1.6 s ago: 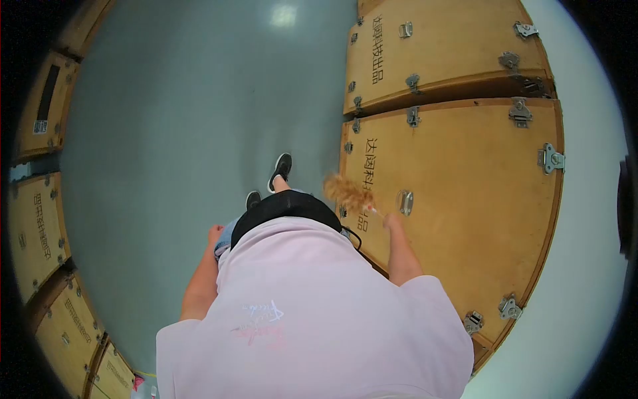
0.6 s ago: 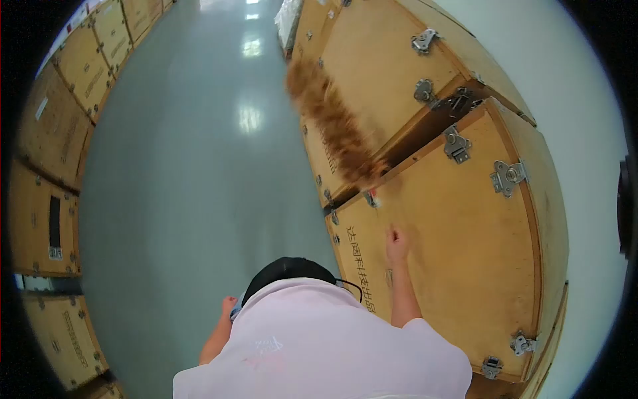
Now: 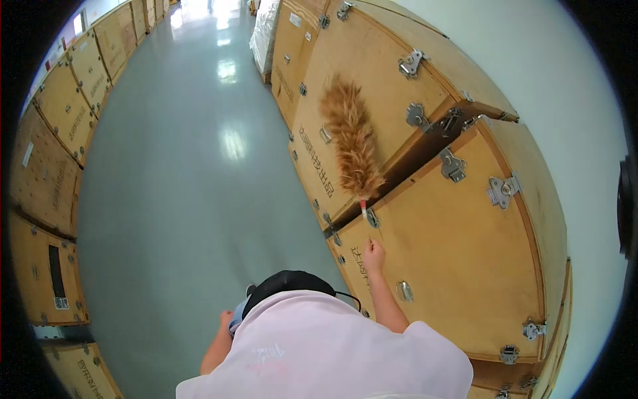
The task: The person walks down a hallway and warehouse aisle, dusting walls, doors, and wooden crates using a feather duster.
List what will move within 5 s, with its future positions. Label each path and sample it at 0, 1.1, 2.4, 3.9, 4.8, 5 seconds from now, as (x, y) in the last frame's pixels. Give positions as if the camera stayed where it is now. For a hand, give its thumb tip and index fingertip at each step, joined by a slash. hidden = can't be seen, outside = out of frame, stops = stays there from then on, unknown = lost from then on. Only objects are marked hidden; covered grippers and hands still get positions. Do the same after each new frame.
brown feather duster: (355, 152) (351, 47) (340, 78) (349, 199) (320, 141) (309, 155)
left hand: (233, 311)/(230, 312) (217, 305)/(216, 306) (217, 288)/(216, 290) (211, 298)/(208, 298) (219, 292)/(217, 294) (219, 289)/(217, 292)
right hand: (369, 240)/(370, 240) (305, 117)/(314, 108) (372, 153)/(375, 147) (387, 258)/(391, 259) (352, 190)/(355, 192) (344, 186)/(346, 189)

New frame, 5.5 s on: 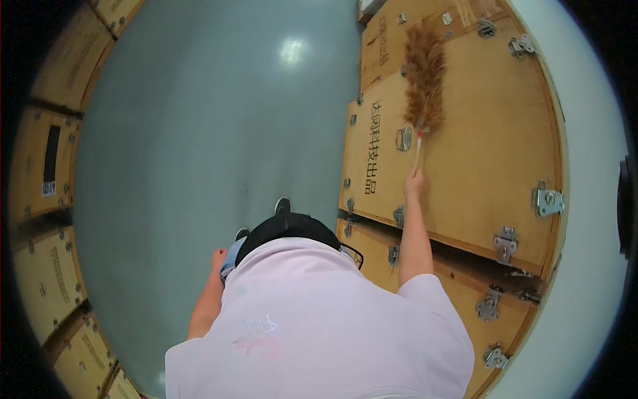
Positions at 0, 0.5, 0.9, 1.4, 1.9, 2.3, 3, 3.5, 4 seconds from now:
brown feather duster: (424, 92) (375, 113) (382, 105) (352, 199) (378, 200) (353, 237) (378, 161) (394, 98) (373, 113)
left hand: (226, 250)/(224, 251) (230, 262)/(229, 263) (233, 278)/(230, 279) (232, 284)/(231, 284) (231, 288)/(230, 288) (230, 292)/(228, 291) (234, 271)/(232, 272) (228, 240)/(225, 241) (223, 211)/(221, 213)
right hand: (413, 169)/(414, 167) (396, 161)/(396, 155) (395, 149)/(395, 140) (381, 223)/(382, 220) (393, 260)/(392, 250) (378, 280)/(377, 272) (394, 224)/(395, 214) (402, 169)/(404, 160) (387, 154)/(387, 150)

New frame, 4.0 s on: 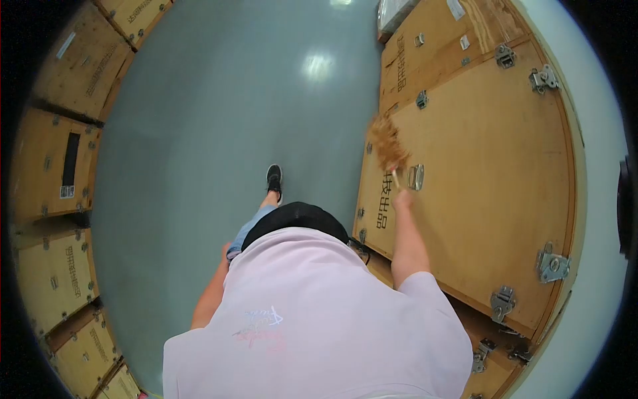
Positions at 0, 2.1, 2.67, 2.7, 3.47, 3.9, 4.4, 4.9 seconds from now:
brown feather duster: (389, 150) (485, 3) outside outside outside (472, 3) (479, 5) (451, 54)
right hand: (400, 194)/(401, 188) (402, 5)/(398, 5) (438, 4)/(437, 5) (440, 5)/(439, 6) (440, 29)/(443, 33) (457, 46)/(461, 50) (465, 48)/(466, 54) (446, 108)/(445, 114)

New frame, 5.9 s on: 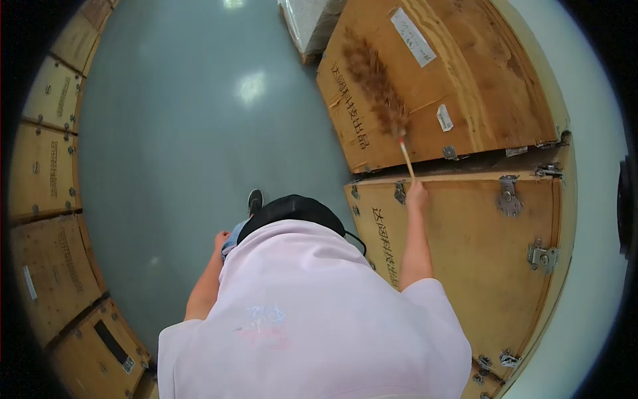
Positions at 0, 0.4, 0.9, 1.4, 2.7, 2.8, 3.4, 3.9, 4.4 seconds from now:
brown feather duster: (384, 100) (362, 182) (354, 137) outside outside (366, 16) (331, 30) (321, 54) (338, 103)
left hand: (231, 233)/(229, 235) (236, 244)/(233, 246) (242, 248)/(240, 249) (229, 214)/(225, 216) (224, 176)/(224, 179) (224, 176)/(223, 179) (222, 174)/(221, 177) (221, 197)/(220, 201) (222, 185)/(221, 188)
right hand: (413, 182)/(415, 187) (387, 223)/(387, 226) (376, 180)/(374, 179) (405, 71)/(408, 64) (392, 82)/(393, 86) (392, 101)/(395, 107) (369, 87)/(370, 88) (357, 76)/(354, 74) (380, 118)/(377, 117)

